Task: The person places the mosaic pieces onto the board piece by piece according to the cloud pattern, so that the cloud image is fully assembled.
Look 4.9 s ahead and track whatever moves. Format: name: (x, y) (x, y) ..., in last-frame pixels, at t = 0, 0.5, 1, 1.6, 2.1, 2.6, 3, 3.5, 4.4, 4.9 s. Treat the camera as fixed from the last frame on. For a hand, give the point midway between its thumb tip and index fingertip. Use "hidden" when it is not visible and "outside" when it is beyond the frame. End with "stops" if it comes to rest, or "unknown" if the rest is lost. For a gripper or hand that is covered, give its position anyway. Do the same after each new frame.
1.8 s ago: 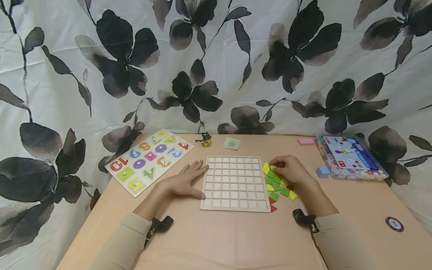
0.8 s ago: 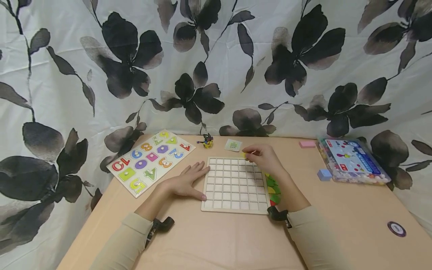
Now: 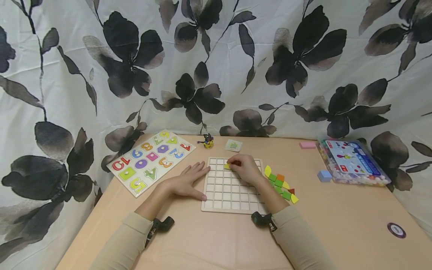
orange square mosaic piece: (280, 178) (280, 178) (280, 178) (280, 178) (280, 178) (280, 177) (280, 175) (271, 159) (238, 160) (236, 167)
right hand: (226, 165) (226, 167) (229, 158) (269, 153) (280, 167) (278, 177) (278, 175) (271, 159) (238, 160) (236, 167)

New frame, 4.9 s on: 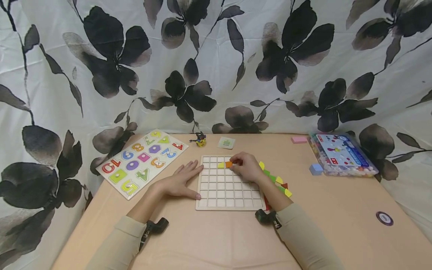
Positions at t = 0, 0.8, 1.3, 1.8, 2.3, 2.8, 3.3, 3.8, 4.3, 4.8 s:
yellow mosaic piece: (261, 164) (261, 164) (261, 164) (261, 164) (261, 165) (262, 163) (260, 161) (252, 156) (240, 159) (236, 165)
right hand: (229, 164) (230, 160) (243, 152) (261, 156) (259, 164) (259, 164) (259, 159) (250, 154) (239, 155) (235, 163)

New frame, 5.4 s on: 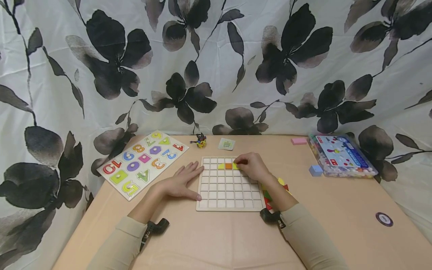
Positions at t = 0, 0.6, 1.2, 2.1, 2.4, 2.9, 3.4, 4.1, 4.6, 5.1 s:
yellow mosaic piece: (261, 171) (261, 171) (261, 171) (260, 170) (261, 170) (261, 169) (257, 162) (240, 162) (221, 163) (214, 171)
right hand: (234, 165) (233, 165) (247, 154) (258, 171) (259, 172) (259, 171) (255, 163) (240, 163) (221, 165) (213, 172)

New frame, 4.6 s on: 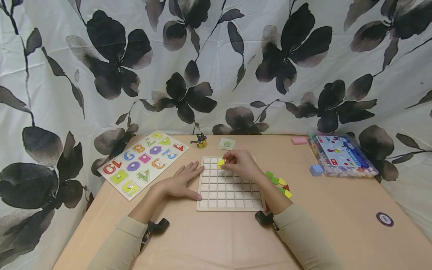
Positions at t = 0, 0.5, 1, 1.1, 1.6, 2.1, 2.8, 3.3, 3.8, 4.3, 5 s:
yellow mosaic piece: (221, 163) (214, 171) stops
green square mosaic piece: (269, 175) (269, 175) (269, 175) (269, 175) (269, 175) (269, 175) (269, 175) (268, 174) (265, 168) (256, 166) (229, 166)
right hand: (221, 165) (213, 172) (213, 174) (213, 174) (219, 167) (238, 161) (264, 172) (267, 176) (266, 168) (257, 167) (231, 168)

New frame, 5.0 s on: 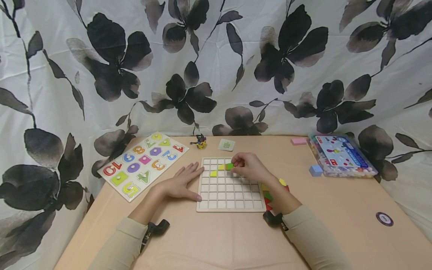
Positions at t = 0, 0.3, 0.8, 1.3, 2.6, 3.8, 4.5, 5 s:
green square mosaic piece: (229, 167) (225, 169) (222, 172) stops
green square mosaic piece: (264, 180) (264, 180) (264, 180) (264, 180) (264, 180) (263, 180) (264, 177) (260, 170)
right hand: (230, 168) (225, 171) (222, 174) (221, 175) (244, 164) (262, 181) (262, 176) (260, 168)

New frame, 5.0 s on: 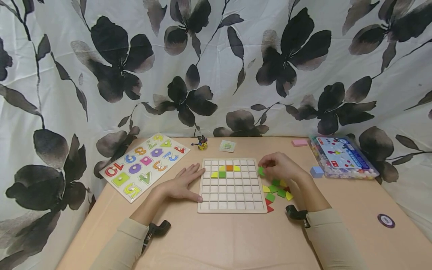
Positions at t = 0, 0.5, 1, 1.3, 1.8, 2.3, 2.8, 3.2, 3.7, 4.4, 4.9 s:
green square mosaic piece: (261, 171) (248, 165) (236, 168) (232, 170) (230, 174) stops
right hand: (260, 169) (249, 166) (237, 168) (232, 171) (230, 175) (229, 176) (234, 167) (247, 163) (264, 167) (273, 182) (274, 183)

